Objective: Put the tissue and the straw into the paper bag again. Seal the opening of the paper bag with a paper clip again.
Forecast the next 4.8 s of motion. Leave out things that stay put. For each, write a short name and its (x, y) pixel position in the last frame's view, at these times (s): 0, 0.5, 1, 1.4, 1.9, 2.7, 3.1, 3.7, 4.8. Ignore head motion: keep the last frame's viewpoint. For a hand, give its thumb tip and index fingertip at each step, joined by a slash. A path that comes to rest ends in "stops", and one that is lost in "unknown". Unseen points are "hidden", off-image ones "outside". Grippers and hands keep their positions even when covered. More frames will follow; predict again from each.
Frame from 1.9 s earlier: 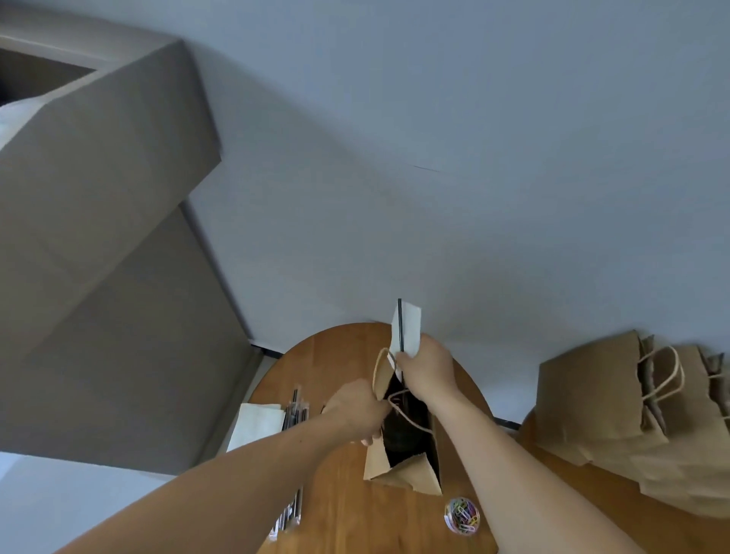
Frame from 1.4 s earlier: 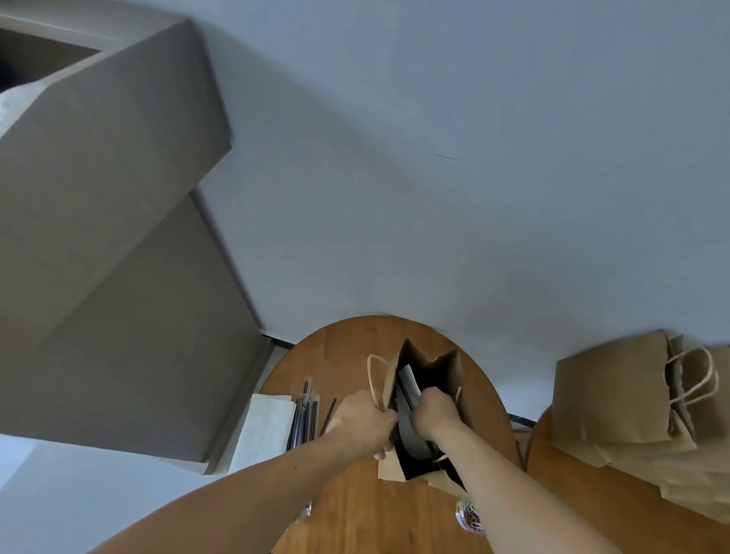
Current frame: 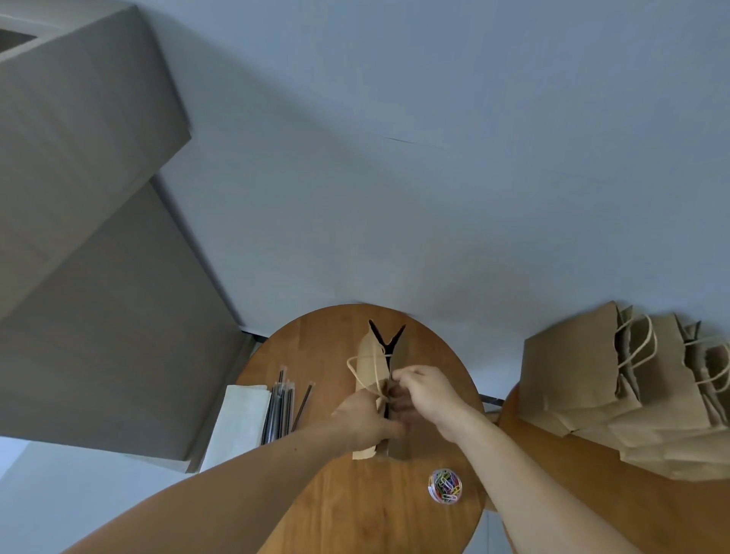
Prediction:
brown paper bag: (381, 394) (393, 398) (389, 403) (392, 400) (402, 395) (402, 400) (390, 405) (387, 406) (382, 400)
left hand: (406, 429)/(401, 404) (363, 393)/(371, 397) (358, 380)/(358, 384) (373, 367)/(361, 385) (380, 366)/(382, 376) (381, 369)/(377, 383) (378, 373)/(373, 375) (378, 364)/(379, 370) (376, 357)/(377, 362)
right hand: (402, 378)/(392, 392) (421, 371)/(420, 338) (432, 372)/(433, 373) (441, 360)/(438, 352) (457, 474)/(452, 481) (451, 468)/(454, 467) (414, 392)/(413, 392) (396, 366)/(399, 357) (388, 356)/(384, 349)

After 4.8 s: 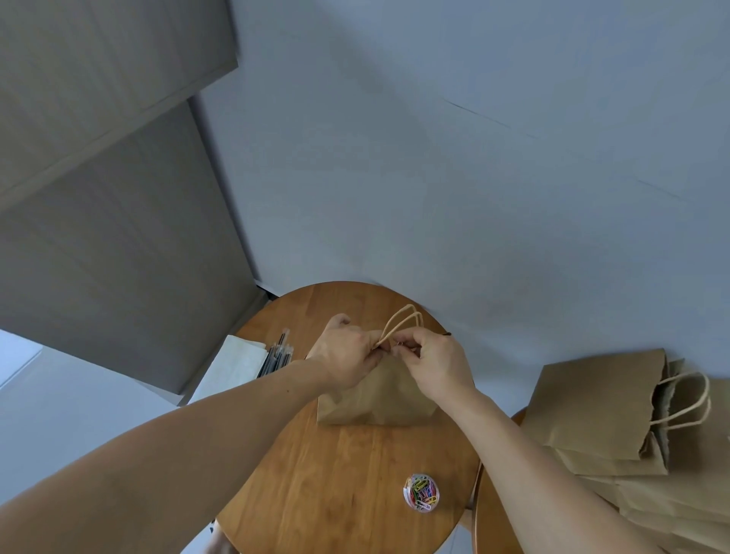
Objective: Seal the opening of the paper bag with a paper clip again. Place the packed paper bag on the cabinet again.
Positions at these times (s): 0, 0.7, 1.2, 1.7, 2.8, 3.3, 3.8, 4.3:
brown paper bag: (376, 391) (377, 392) (374, 390) (378, 389) (181, 258) hidden hidden outside
paper clip: hidden hidden (391, 359) (388, 363) (153, 56) hidden hidden outside
left hand: (381, 344)/(380, 349) (382, 348)/(374, 358) (380, 351)/(376, 352) (323, 371)/(319, 370) outside unknown
right hand: (394, 347)/(391, 338) (387, 356)/(393, 356) (398, 360)/(403, 351) (430, 379)/(429, 347) (340, 122)/(352, 142) unknown

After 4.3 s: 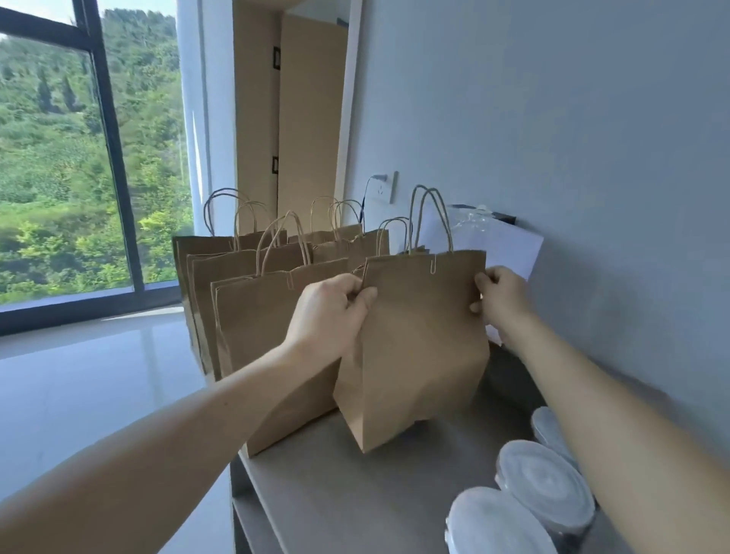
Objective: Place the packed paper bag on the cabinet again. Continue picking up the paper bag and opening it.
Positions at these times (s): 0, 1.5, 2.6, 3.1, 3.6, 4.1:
brown paper bag: (416, 343) (420, 324) stops
paper clip: (433, 264) (423, 280) hidden hidden hidden hidden
left hand: (370, 288)/(359, 308) (511, 381)/(509, 347) unknown
right hand: (481, 274)/(473, 285) (563, 378)/(580, 354) unknown

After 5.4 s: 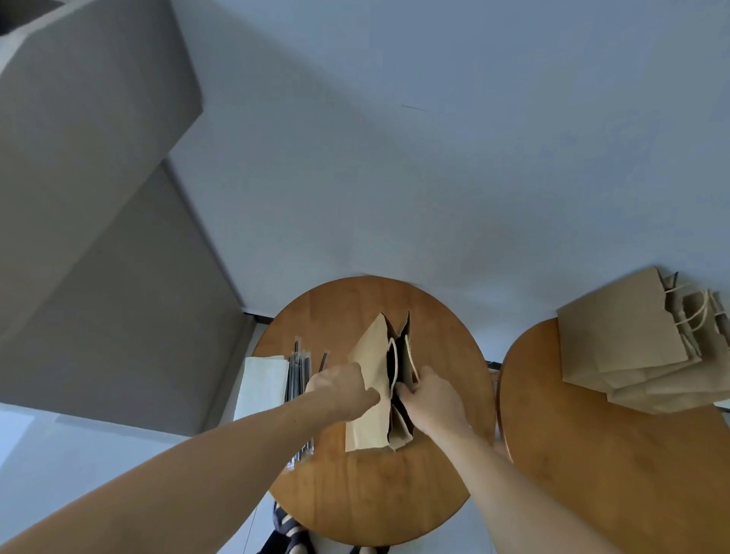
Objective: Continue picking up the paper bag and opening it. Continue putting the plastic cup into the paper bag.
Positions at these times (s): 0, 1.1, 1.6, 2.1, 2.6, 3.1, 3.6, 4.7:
brown paper bag: (380, 386) (397, 376) (392, 389) (392, 389) hidden hidden hidden (389, 386)
clear plastic cup with lid: outside outside outside outside outside outside outside (428, 284)
left hand: (377, 389)/(357, 378) (355, 366)/(347, 384) (362, 384)/(346, 342) (295, 223)/(270, 170) outside outside outside (383, 399)/(374, 349)
right hand: (400, 383)/(411, 388) (436, 380)/(443, 379) (424, 387)/(423, 342) (365, 234)/(361, 202) outside outside outside (419, 296)/(433, 234)

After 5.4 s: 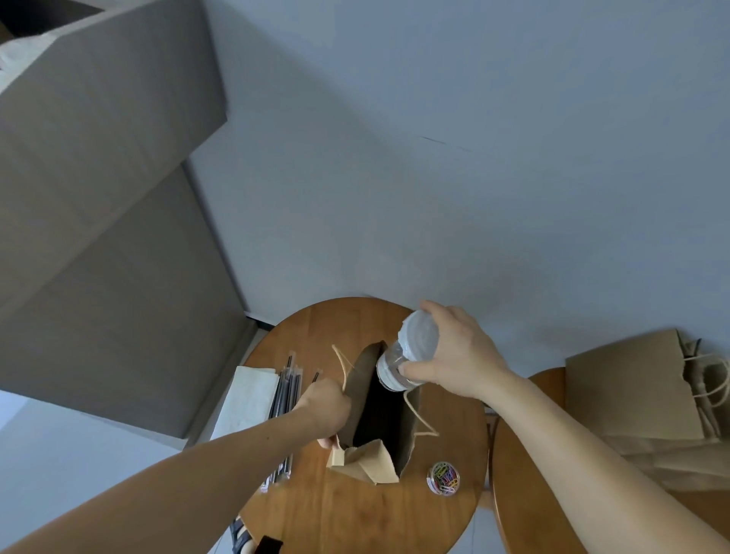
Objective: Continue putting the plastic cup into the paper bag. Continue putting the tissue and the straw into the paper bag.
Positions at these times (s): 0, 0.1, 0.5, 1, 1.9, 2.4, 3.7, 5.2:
brown paper bag: (380, 419) (381, 419) (394, 409) (394, 403) (385, 395) (381, 403) stops
clear plastic cup with lid: (408, 348) (407, 358) (392, 405) (378, 404) (366, 411) (382, 413) stops
white tissue: hidden hidden hidden hidden hidden hidden (247, 405) (247, 382)
right hand: (400, 367)/(420, 301) (402, 385)/(404, 310) (393, 436)/(384, 365) (371, 429)/(386, 373) (378, 418)/(380, 383) (430, 338)/(438, 333) (257, 413)/(265, 425) (296, 396)/(299, 395)

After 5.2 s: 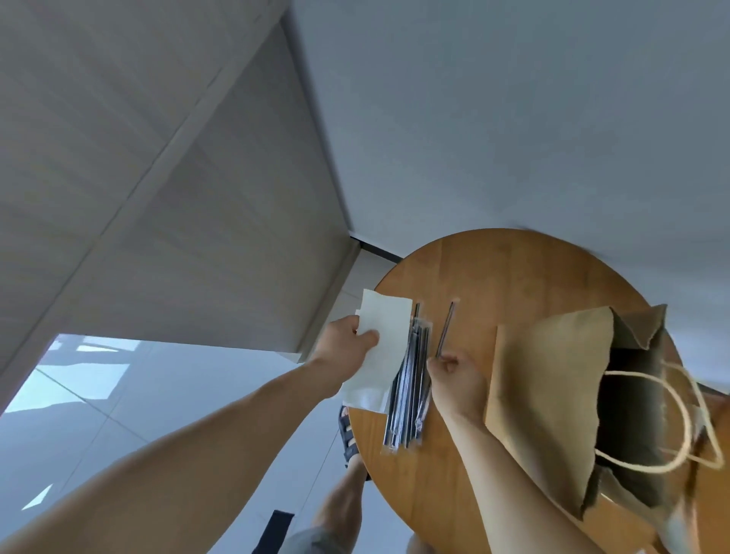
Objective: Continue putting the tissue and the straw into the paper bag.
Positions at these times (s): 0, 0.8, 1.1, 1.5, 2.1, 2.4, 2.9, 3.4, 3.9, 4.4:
brown paper bag: (582, 406) (582, 406) (582, 406) (582, 406) (589, 419) (578, 424) (600, 416) (582, 403) (585, 404) (582, 390)
white tissue: (380, 346) (624, 236) outside outside (661, 342) (605, 353) (580, 406) (554, 413) (609, 435) hidden
wrapped black straw: (440, 348) (581, 263) outside outside (668, 358) (589, 340) (573, 397) (557, 413) (597, 437) hidden
left hand: (373, 332)/(378, 330) (599, 221)/(582, 226) outside (630, 388)/(622, 329) (543, 404)/(537, 429) (545, 407)/(551, 448) (563, 420)/(555, 445) (552, 414)/(532, 427) (599, 450)/(559, 388) outside/(624, 392)
right hand: (433, 360)/(437, 359) (594, 268)/(638, 239) outside outside (666, 339)/(662, 321) (595, 373)/(587, 361) (569, 396)/(570, 397) (558, 385)/(557, 375) outside (691, 397)/(602, 406)

